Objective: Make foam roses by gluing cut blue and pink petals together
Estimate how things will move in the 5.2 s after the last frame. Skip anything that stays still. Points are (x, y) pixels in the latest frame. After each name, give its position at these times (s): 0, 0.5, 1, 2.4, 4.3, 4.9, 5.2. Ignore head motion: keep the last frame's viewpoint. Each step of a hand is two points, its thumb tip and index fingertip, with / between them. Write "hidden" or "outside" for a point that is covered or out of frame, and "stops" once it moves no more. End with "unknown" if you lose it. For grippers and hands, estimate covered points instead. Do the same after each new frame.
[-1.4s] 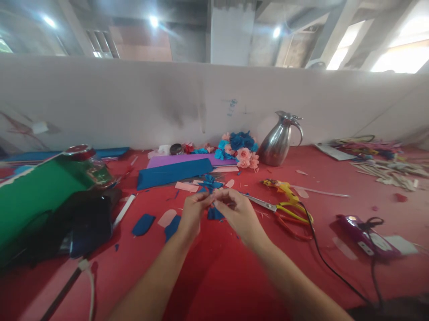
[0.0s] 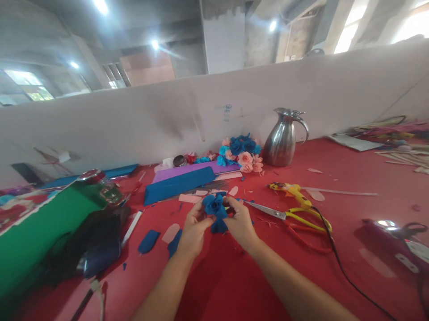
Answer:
blue foam rose in progress: (214, 206) (217, 202) (216, 199) (214, 200) (201, 193) stops
yellow hot glue gun: (292, 190) (292, 190) (292, 190) (292, 190) (292, 174) (239, 197) (236, 202)
left hand: (218, 217)/(214, 197) (218, 213)/(216, 200) (221, 212)/(219, 213) (218, 211)/(218, 211) (205, 204)/(203, 207) (206, 205)/(206, 210) (207, 205)/(206, 212)
right hand: (220, 213)/(215, 207) (218, 209)/(215, 203) (217, 205)/(215, 209) (215, 209)/(216, 210) (288, 180)/(293, 181) (230, 209)/(231, 209) (227, 211)/(230, 214)

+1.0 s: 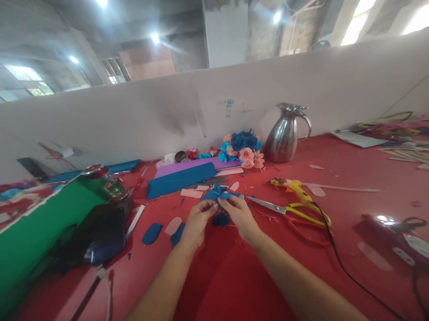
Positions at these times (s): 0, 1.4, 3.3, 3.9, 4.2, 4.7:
blue foam rose in progress: (217, 193) (215, 194) (202, 187) (203, 188) stops
yellow hot glue gun: (294, 186) (294, 186) (293, 169) (241, 191) (238, 196) (238, 196)
left hand: (222, 205)/(220, 207) (219, 205)/(219, 205) (206, 198)/(204, 201) (208, 199)/(207, 203) stops
right hand: (218, 199)/(216, 203) (216, 203)/(217, 203) (288, 176)/(293, 177) (231, 202)/(232, 203) (228, 205)/(230, 208) (228, 205)/(229, 207)

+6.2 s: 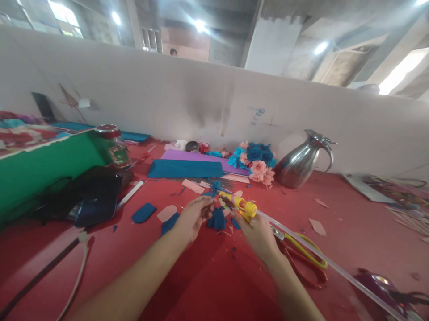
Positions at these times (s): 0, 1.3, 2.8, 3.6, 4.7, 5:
yellow hot glue gun: (242, 206) (241, 208) (276, 207) (275, 216) stops
right hand: (234, 211)/(235, 211) (233, 212)/(234, 212) (277, 215)/(278, 207) (223, 216)/(222, 211) (226, 222)/(224, 225) (229, 215)/(228, 220)

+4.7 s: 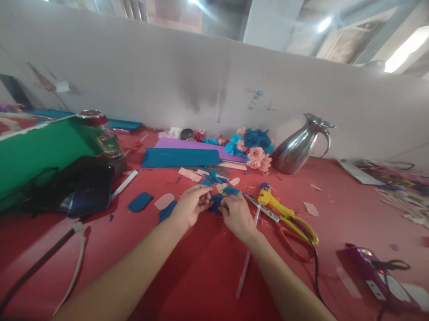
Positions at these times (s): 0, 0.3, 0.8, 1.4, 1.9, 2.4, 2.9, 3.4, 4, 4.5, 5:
blue foam rose in progress: (212, 179) (212, 179) (211, 177) (219, 186) (222, 182) (224, 183) (224, 183) (222, 180) (228, 179) (220, 183) (219, 184)
blue foam petal: (216, 204) (216, 203) (217, 201) (229, 197) (237, 203) (237, 202) (225, 192) (224, 190) (233, 188) (220, 189) (218, 191)
left hand: (212, 189)/(209, 191) (211, 187)/(209, 190) (210, 188)/(207, 189) (218, 197)/(214, 197) (224, 195)/(220, 198) (228, 199)/(227, 201) (227, 199)/(224, 205) (225, 197)/(223, 196) (224, 197)/(225, 197) (223, 196)/(224, 193) (222, 193)/(223, 191)
right hand: (223, 208)/(221, 211) (226, 201)/(225, 206) (227, 199)/(226, 205) (236, 198)/(233, 202) (240, 193)/(237, 199) (231, 192)/(229, 197) (227, 193)/(225, 193) (225, 197)/(224, 198) (228, 192)/(228, 198) (226, 198)/(220, 196) (223, 200)/(217, 197)

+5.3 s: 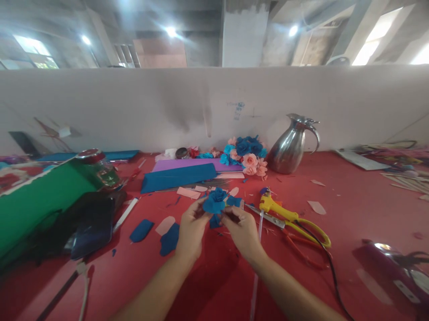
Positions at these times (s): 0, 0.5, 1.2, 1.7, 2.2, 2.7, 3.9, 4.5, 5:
left hand: (215, 207)/(214, 201) (211, 211)/(211, 209) (211, 208)/(207, 203) (220, 212)/(223, 208) (222, 210)/(222, 207) (218, 209)/(224, 209) (217, 218)/(224, 219) (220, 209)/(221, 207) (221, 209)/(223, 205)

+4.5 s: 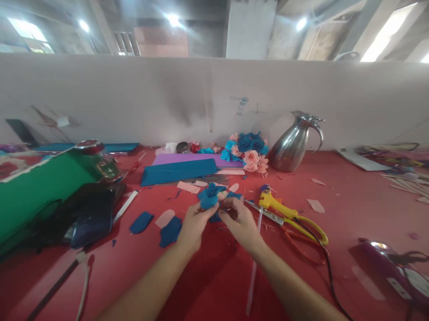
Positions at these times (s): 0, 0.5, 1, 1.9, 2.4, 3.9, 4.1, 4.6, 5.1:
blue foam rose in progress: (210, 195) (211, 195) (212, 194) (224, 204) (208, 190) stops
yellow hot glue gun: (272, 202) (272, 202) (272, 202) (272, 202) (272, 202) (239, 196) stops
left hand: (221, 204)/(222, 202) (221, 204)/(223, 200) (218, 201)/(223, 201) (224, 209)/(227, 214) (217, 200)/(218, 203) (208, 201)/(206, 204) stops
right hand: (221, 212)/(220, 209) (218, 215)/(216, 219) (220, 213)/(217, 215) (228, 217)/(220, 217) (237, 203)/(230, 201) (232, 202)/(236, 212) (231, 203)/(234, 212) (232, 204)/(232, 205) (231, 205)/(235, 210)

